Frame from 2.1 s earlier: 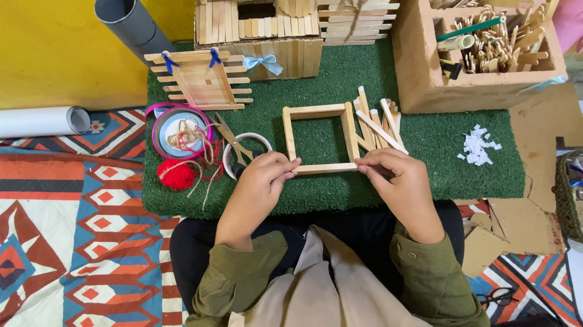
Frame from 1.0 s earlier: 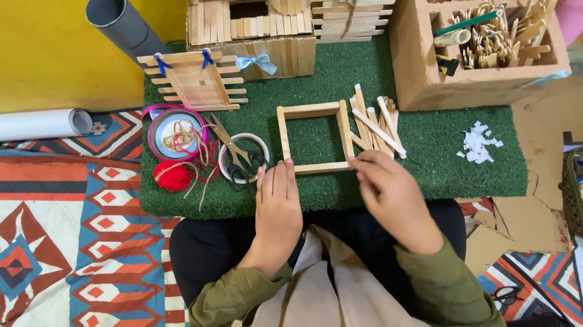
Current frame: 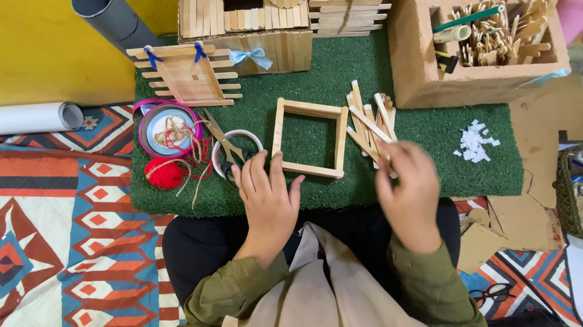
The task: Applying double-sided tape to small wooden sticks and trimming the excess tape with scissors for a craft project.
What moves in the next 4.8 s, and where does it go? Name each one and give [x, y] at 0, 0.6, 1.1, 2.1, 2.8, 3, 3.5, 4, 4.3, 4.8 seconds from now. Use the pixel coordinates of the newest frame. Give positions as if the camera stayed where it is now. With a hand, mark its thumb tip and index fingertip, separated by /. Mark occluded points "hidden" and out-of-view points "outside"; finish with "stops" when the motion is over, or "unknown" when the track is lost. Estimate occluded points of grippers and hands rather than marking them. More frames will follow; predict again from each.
wooden stick with taped ends: [373, 127] [344, 175] [321, 168] [316, 224] [307, 221] [305, 216] [323, 247] [322, 246] [307, 217] [304, 178]
left hand: [306, 173]/[278, 151] [348, 190]/[344, 156] [323, 169]/[326, 162] [341, 207]/[345, 205] [328, 209]/[339, 207] [327, 206]/[337, 206] [341, 229]/[352, 227] [338, 228]/[349, 225] [339, 206]/[337, 205] [325, 197]/[327, 190]
right hand: [382, 161]/[378, 141] [362, 198]/[368, 192] [360, 188]/[363, 179] [357, 190]/[355, 195] [345, 200]/[339, 186] [343, 202]/[346, 191] [350, 196]/[350, 204] [352, 199]/[353, 208] [344, 203]/[347, 200] [332, 211]/[330, 205]

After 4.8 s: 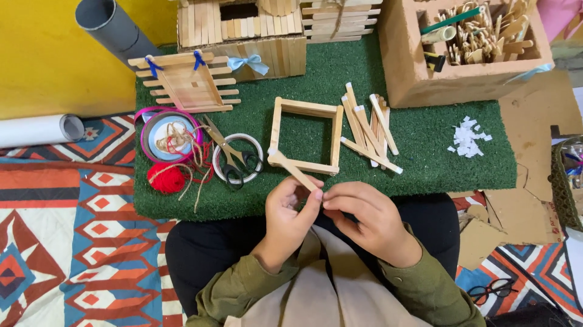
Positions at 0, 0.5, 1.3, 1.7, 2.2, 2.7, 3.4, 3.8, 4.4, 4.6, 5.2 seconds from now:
right hand: [326, 206]/[324, 199] [323, 204]/[335, 202] [324, 204]/[338, 202] [321, 205]/[331, 206] [322, 208]/[339, 211] [324, 208]/[340, 209] [324, 203]/[341, 208] [325, 204]/[341, 210] [321, 207]/[338, 212] [324, 208]/[347, 215] [323, 208]/[347, 215]

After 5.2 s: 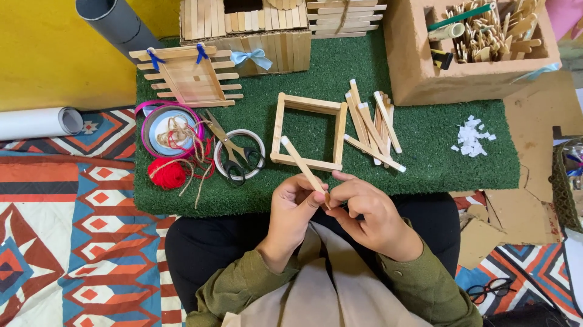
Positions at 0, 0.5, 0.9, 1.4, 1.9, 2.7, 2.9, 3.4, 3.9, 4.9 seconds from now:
wooden stick with taped ends: [306, 171] [307, 170] [307, 166] [297, 176] [315, 230] [314, 232] [325, 239] [312, 224] [310, 178] [334, 193]
left hand: [322, 193]/[317, 191] [324, 193]/[318, 190] [325, 192]/[319, 189] [319, 192]/[313, 191] [330, 208]/[327, 200] [336, 205]/[330, 204] [339, 207]/[337, 208] [340, 208]/[339, 208] [329, 195]/[324, 193] [337, 208]/[333, 189]
right hand: [327, 206]/[351, 215] [329, 205]/[355, 216] [326, 205]/[351, 216] [339, 203]/[364, 194] [337, 204]/[358, 204] [343, 191]/[340, 189] [343, 187]/[339, 190] [348, 191]/[345, 195] [344, 207]/[352, 210] [338, 196]/[339, 190]

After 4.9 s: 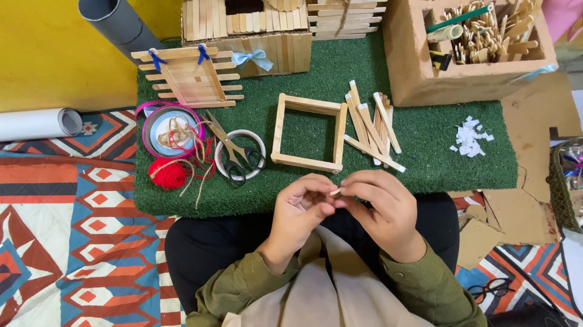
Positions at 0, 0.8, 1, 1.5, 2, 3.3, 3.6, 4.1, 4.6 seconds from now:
wooden stick with taped ends: [335, 192] [321, 185] [334, 185] [319, 186] [319, 188] [324, 188] [328, 182] stops
left hand: [338, 206]/[334, 188] [325, 187]/[315, 183] [324, 182]/[318, 184] [328, 184]/[320, 194] [324, 184]/[317, 200] stops
right hand: [339, 194]/[341, 188] [333, 188]/[338, 182] [334, 181]/[345, 173] [317, 190]/[336, 199] [319, 188]/[334, 202] [318, 189]/[343, 212] [316, 189]/[336, 207] [318, 192]/[342, 212] [318, 190]/[341, 210]

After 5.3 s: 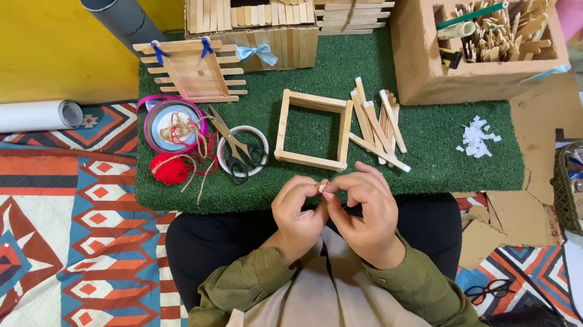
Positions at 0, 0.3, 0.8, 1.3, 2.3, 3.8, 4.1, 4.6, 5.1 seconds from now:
wooden stick with taped ends: [325, 186] [328, 188] [328, 185] [310, 172] [306, 199] [313, 217] [318, 226] [320, 231] [317, 223]
left hand: [330, 181]/[323, 197] [335, 187]/[327, 195] [320, 183]/[314, 180] [289, 172]/[274, 155] [350, 201]/[344, 194] [339, 193]/[350, 197] [331, 221]/[350, 200] [338, 210]/[351, 199] [342, 202]/[351, 196]
right hand: [324, 186]/[345, 205] [329, 185]/[344, 203] [400, 168]/[410, 175] [484, 143]/[490, 138] [349, 196]/[355, 197] [354, 186]/[371, 205] [353, 185]/[367, 204] [354, 186]/[372, 206] [355, 186]/[378, 211]

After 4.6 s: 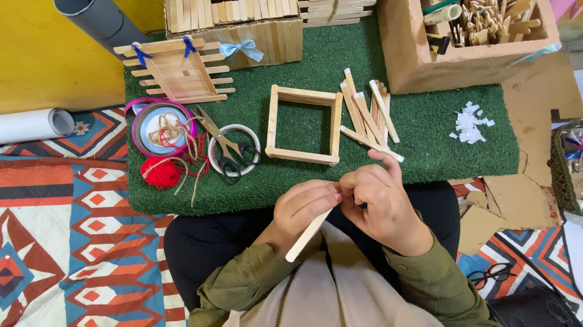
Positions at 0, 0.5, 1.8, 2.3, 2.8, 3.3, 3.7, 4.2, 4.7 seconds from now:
wooden stick with taped ends: [312, 228] [308, 220] [304, 231] [300, 205] [307, 221] [308, 225] [309, 224] [287, 180] [261, 187]
left hand: [328, 206]/[342, 194] [332, 198]/[341, 191] [318, 226]/[345, 213] [330, 186]/[340, 192] [324, 205]/[344, 198] [320, 222]/[345, 199] [324, 215]/[346, 196] [320, 183]/[324, 182] [287, 168]/[285, 159]
right hand: [344, 181]/[363, 201] [346, 181]/[369, 206] [342, 208]/[364, 181] [347, 196]/[376, 193] [344, 185]/[364, 209] [347, 186]/[369, 211] [347, 185]/[372, 215] [369, 176]/[391, 203] [472, 133]/[476, 120]

